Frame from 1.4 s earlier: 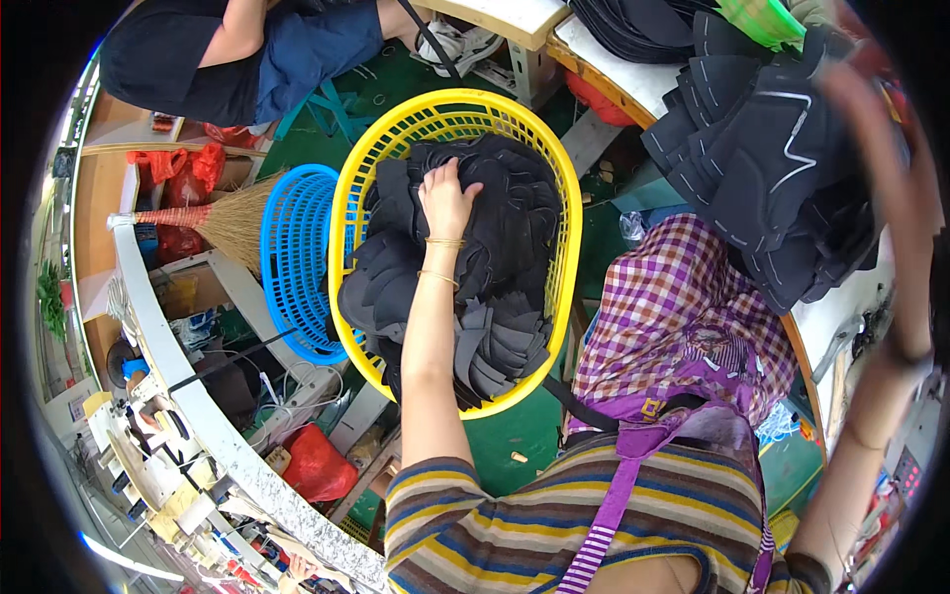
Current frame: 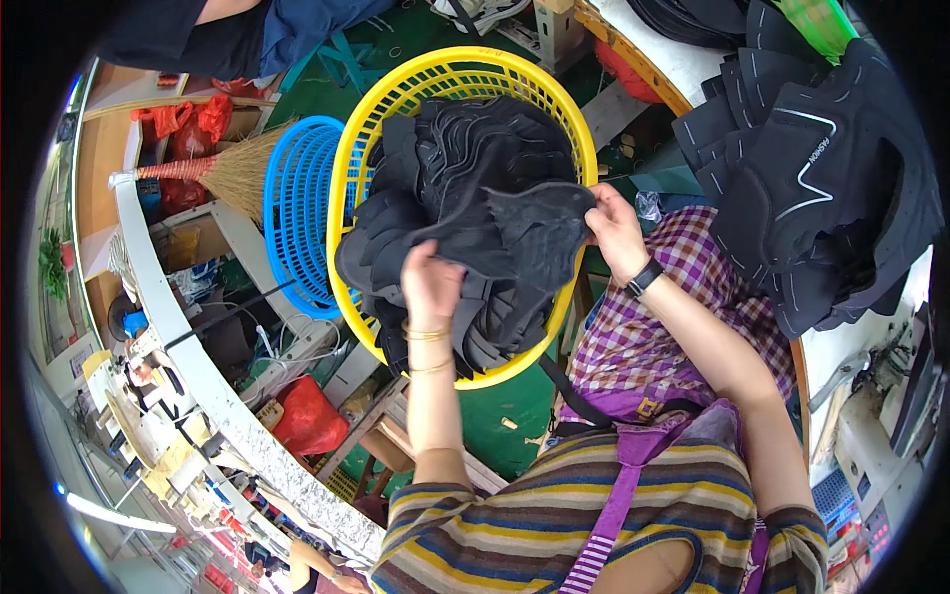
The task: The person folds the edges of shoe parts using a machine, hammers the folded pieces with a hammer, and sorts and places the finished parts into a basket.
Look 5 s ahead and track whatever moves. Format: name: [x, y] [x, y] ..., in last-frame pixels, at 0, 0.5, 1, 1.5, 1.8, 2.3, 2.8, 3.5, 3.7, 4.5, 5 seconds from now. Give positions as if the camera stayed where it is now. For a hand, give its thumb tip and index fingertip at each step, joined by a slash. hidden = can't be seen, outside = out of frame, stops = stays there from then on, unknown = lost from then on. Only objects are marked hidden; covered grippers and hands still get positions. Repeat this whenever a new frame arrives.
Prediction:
black fabric shoe piece: [520, 235] [556, 178] [585, 219] [615, 233] [614, 250] [613, 285] [632, 177] [549, 186] [541, 215] [581, 163] [565, 251]
large stack of black shoe uppers with white markings: [816, 175] [816, 175] [816, 175] [816, 175] [845, 182] [823, 178] stops
small bunch of black shoe uppers: [512, 163] [512, 163] [512, 163] [512, 163] [512, 163] [512, 163] [512, 186] [451, 250] [496, 259] [369, 357] [479, 321]
left hand: [429, 244]/[450, 226] [448, 299]/[442, 281] [498, 151]/[491, 149] [666, 61]/outside [869, 190]/[912, 191] [861, 167]/[864, 141] [531, 195]/[512, 165] [428, 228]/[412, 199] [496, 237]/[486, 202] [326, 339]/[323, 294] [473, 260]/[485, 234]
right hand: [581, 209]/[574, 195] [563, 158]/[551, 147] [581, 205]/[575, 194] [613, 227]/[593, 208] [578, 265]/[551, 216] [642, 265]/[620, 241] [651, 152]/[648, 139] [546, 177]/[555, 125] [502, 261]/[524, 161] [603, 134]/[568, 126] [560, 306]/[520, 164]

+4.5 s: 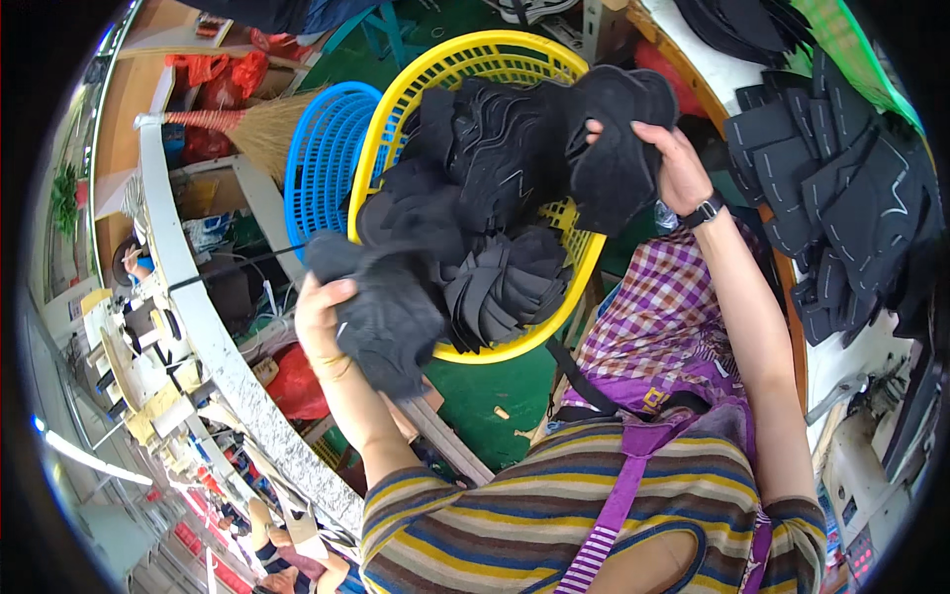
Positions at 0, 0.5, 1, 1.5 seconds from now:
black fabric shoe piece: [616, 148] [595, 224] [613, 162] [608, 210]
small bunch of black shoe uppers: [383, 309] [500, 287] [381, 311] [574, 214]
left hand: [342, 286]/[345, 242] [503, 226]/[515, 205] [337, 253]/[355, 249] [594, 232]/[569, 190]
right hand: [640, 124]/[608, 113] [585, 274]/[560, 140] [630, 149]/[645, 108] [602, 183]/[599, 155]

